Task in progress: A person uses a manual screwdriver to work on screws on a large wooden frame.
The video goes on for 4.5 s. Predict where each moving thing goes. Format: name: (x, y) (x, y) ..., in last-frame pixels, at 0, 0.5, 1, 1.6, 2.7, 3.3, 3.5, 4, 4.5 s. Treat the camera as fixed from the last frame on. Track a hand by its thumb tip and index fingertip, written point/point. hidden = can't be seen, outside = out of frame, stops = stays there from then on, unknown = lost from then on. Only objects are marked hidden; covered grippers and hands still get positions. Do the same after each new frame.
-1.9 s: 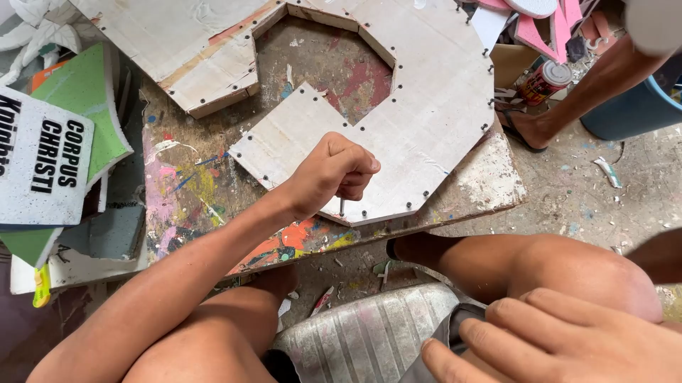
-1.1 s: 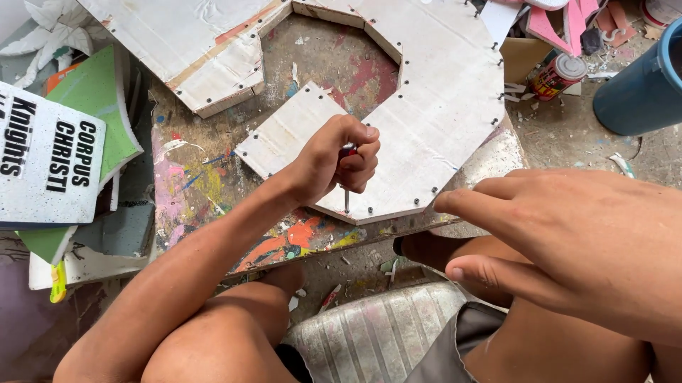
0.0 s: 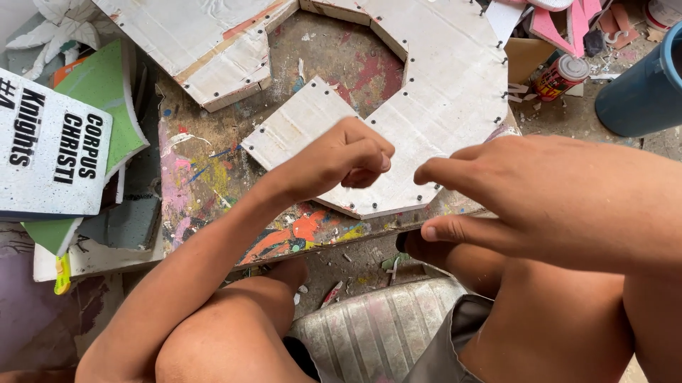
red-handled screwdriver: (359, 179) (367, 183) (371, 177) (383, 172) (362, 177) (371, 173) (386, 172) (379, 169) (384, 176)
left hand: (387, 164)/(348, 174) (382, 145)/(351, 157) (378, 135)/(363, 156) (391, 140)/(396, 159) (367, 122)/(396, 187) (371, 123)/(383, 183) (374, 120)/(391, 187) (392, 147)/(385, 176) (395, 174)/(400, 183)
right hand: (422, 235)/(441, 206) (419, 203)/(434, 184) (426, 196)/(431, 174) (393, 182)/(406, 173) (386, 179)/(386, 158) (376, 172)/(383, 165) (370, 162)/(411, 157) (385, 163)/(401, 158) (365, 165)/(415, 143)

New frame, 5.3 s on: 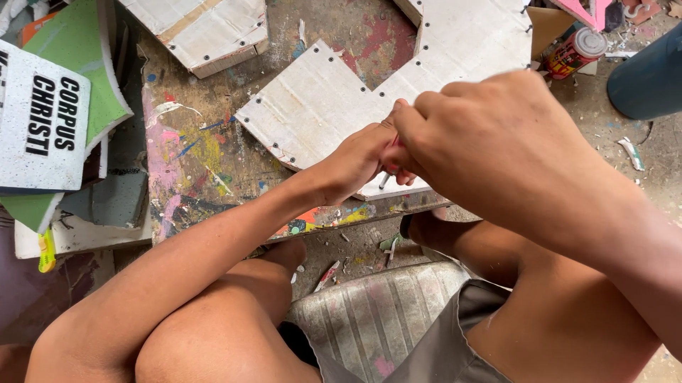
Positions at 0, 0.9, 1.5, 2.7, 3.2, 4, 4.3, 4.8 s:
red-handled screwdriver: (391, 163) (396, 153) (399, 158) (413, 159) (407, 159) (397, 162) (404, 158) (402, 158)
left hand: (406, 144)/(391, 169) (416, 121)/(407, 168) (415, 110)/(408, 177) (413, 107)/(426, 185) (412, 109)/(427, 188) (409, 116)/(407, 187) (406, 114)/(417, 182) (404, 116)/(421, 180)
right hand: (434, 132)/(444, 145) (412, 149)/(422, 133) (432, 153)/(436, 158) (399, 168)/(450, 139) (398, 160)/(464, 154) (394, 160)/(433, 139) (406, 184)/(437, 136) (416, 176)/(426, 139)

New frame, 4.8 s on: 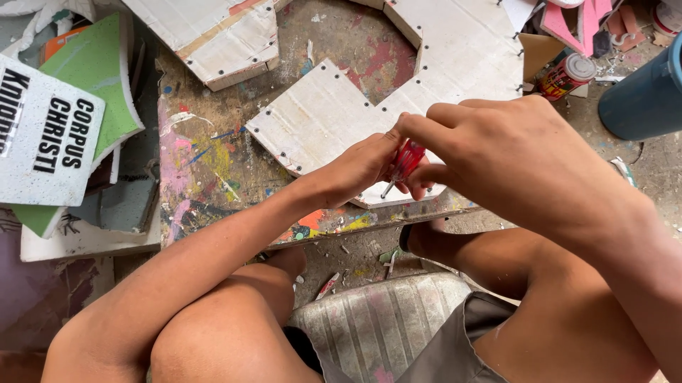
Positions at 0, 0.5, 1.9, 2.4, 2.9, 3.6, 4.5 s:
red-handled screwdriver: (404, 164) (409, 165) (398, 162) (403, 170) (400, 176) (394, 175) hidden
left hand: (407, 125)/(421, 186) (402, 118)/(415, 193) (403, 117)/(429, 184) (421, 152)/(431, 166) (410, 159)/(423, 191) (412, 148)/(418, 191) (451, 194)/(431, 190)
right hand: (417, 180)/(427, 146) (409, 184)/(426, 139) (405, 153)/(444, 134) (392, 144)/(418, 143) (392, 146)/(420, 176) (385, 128)/(429, 154) (366, 147)/(440, 162)

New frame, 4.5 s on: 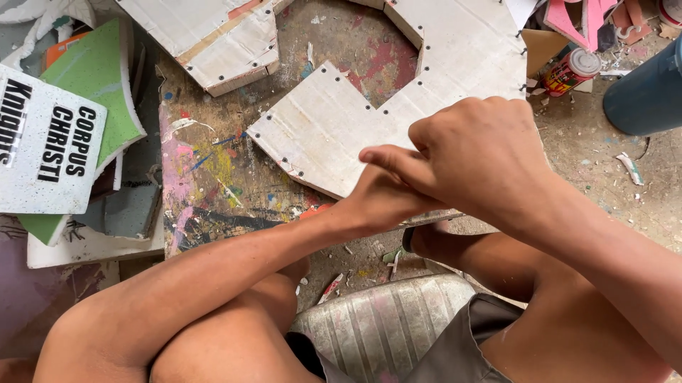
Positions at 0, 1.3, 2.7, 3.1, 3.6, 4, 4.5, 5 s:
red-handled screwdriver: hidden hidden (407, 162) (403, 169) (404, 172) (402, 175) (401, 174) (411, 175)
left hand: (454, 200)/(434, 196) (448, 166)/(409, 179) (431, 161)/(445, 157) (412, 175)/(419, 171) (409, 173)/(417, 168) (404, 168)/(428, 170) (399, 153)/(418, 185) (416, 151)/(399, 190)
right hand: (367, 154)/(442, 168) (454, 101)/(537, 136) (425, 179)/(421, 143) (414, 238)/(428, 157) (417, 164)/(427, 154) (400, 233)/(442, 165) (401, 169)/(436, 163) (395, 190)/(433, 177)

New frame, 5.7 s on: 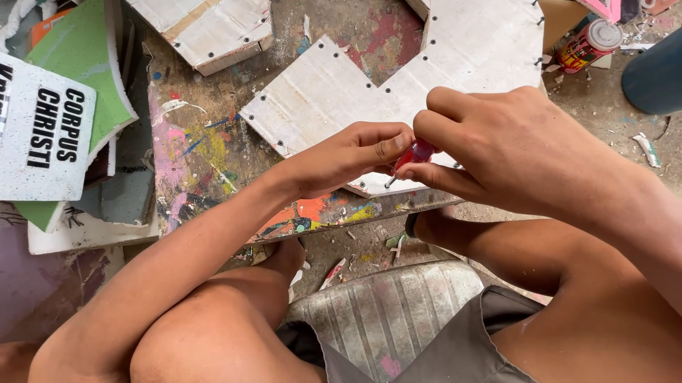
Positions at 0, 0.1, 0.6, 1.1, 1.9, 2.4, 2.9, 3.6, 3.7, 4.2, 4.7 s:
red-handled screwdriver: (411, 156) (412, 155) (401, 154) (411, 143) hidden hidden hidden (428, 139) (413, 130) (452, 128) (453, 125)
left hand: (409, 139)/(400, 170) (406, 141)/(421, 155) (447, 147)/(464, 104) (445, 141)/(465, 118) (456, 101)/(415, 163) (469, 138)/(417, 160) (447, 114)/(424, 147) (469, 155)/(427, 160) (468, 133)/(426, 151) (496, 116)/(487, 147) (505, 112)/(484, 143)
right hand: (408, 171)/(439, 139) (407, 166)/(436, 144) (410, 167)/(436, 161) (410, 159)/(440, 175) unknown

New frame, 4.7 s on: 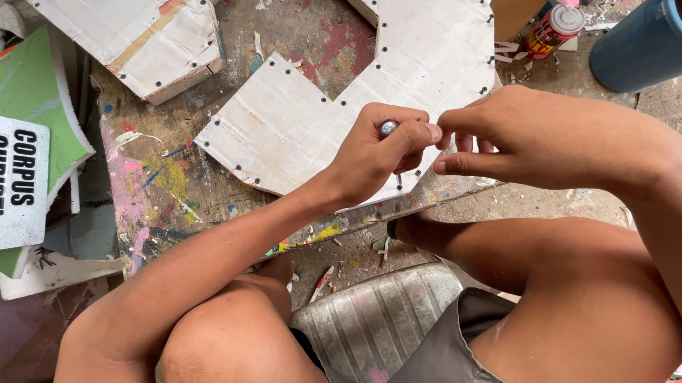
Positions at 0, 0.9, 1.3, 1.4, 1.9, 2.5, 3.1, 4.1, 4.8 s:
red-handled screwdriver: (391, 144) (417, 149) (429, 152) (435, 153) (435, 147) (433, 145) (427, 150) (430, 140) (439, 152)
left hand: (438, 128)/(424, 159) (445, 116)/(460, 145) (427, 137)/(444, 153) (427, 147)/(448, 147) (437, 168)/(442, 148) (438, 169)/(439, 138) (425, 136)/(446, 131) (427, 136)/(444, 124) (433, 168)/(446, 135)
right hand: (436, 170)/(453, 168) (446, 149)/(445, 131) (430, 145)/(482, 137) (425, 139)/(497, 144) (444, 140)/(477, 131) (424, 126)/(495, 148) (438, 130)/(467, 112) (477, 139)/(474, 126) (431, 123)/(497, 152)

